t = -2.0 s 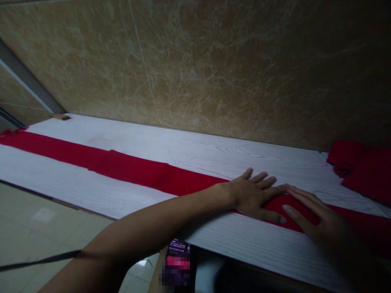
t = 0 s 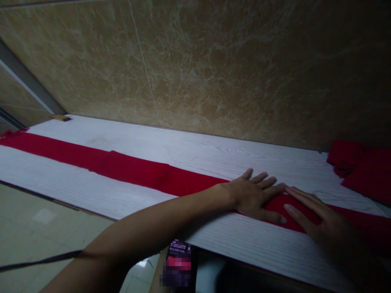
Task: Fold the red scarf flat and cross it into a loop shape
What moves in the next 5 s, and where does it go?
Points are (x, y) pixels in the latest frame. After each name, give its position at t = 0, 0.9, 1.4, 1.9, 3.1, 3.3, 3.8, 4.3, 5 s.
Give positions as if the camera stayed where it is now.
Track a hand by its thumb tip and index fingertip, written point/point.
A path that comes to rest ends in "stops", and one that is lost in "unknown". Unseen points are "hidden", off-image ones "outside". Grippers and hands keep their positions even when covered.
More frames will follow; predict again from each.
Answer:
long red scarf: (183, 182) (185, 182) (184, 182) (184, 182) (184, 182) (185, 182) (185, 182) (184, 181) (192, 187)
right hand: (285, 205)/(282, 191) (311, 205)/(311, 206) (311, 205)/(309, 203) (304, 206)/(305, 204) (311, 205)/(321, 215) (310, 204)/(314, 208) (279, 210)/(276, 186) (273, 211)/(275, 186) (219, 199)/(223, 177)

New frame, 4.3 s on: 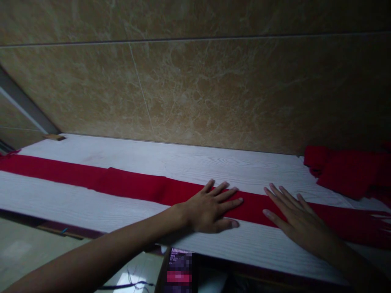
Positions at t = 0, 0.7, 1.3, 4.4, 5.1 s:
long red scarf: (181, 192) (189, 197) (187, 197) (165, 196) (171, 196)
left hand: (240, 230)/(244, 201) (183, 202)/(189, 183) (180, 201)/(186, 182) (119, 187)/(131, 172) (129, 180)/(136, 168)
right hand: (264, 213)/(263, 191) (214, 207)/(216, 186) (215, 207)/(216, 186) (255, 214)/(247, 195) (251, 215)/(244, 193)

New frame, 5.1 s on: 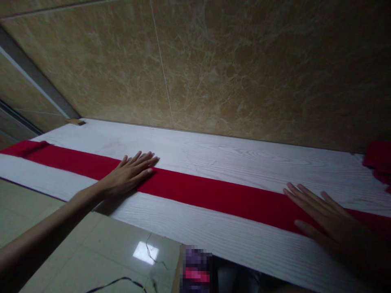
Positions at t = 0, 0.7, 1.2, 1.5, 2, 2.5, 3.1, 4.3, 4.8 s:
long red scarf: (195, 190) (202, 192) (198, 192) (202, 191) (201, 190) (207, 190) stops
left hand: (150, 171)/(156, 158) (166, 178)/(170, 161) (168, 182)/(171, 165) (164, 182)/(169, 167) (157, 176)/(164, 161) (158, 177)/(165, 161) unknown
right hand: (293, 221)/(280, 194) (270, 213)/(261, 185) (223, 203)/(221, 174) (151, 195)/(158, 168) (153, 194)/(159, 170) (156, 195)/(159, 172) stops

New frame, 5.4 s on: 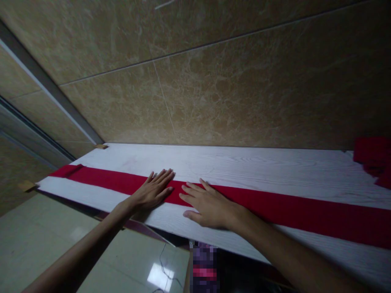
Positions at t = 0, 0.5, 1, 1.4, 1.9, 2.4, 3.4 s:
left hand: (173, 188)/(175, 174) (178, 187)/(181, 171) (187, 183)/(190, 170) (189, 183)/(189, 170) (190, 183)/(189, 170) unknown
right hand: (182, 215)/(177, 196) (187, 201)/(184, 183) (187, 202)/(187, 182) stops

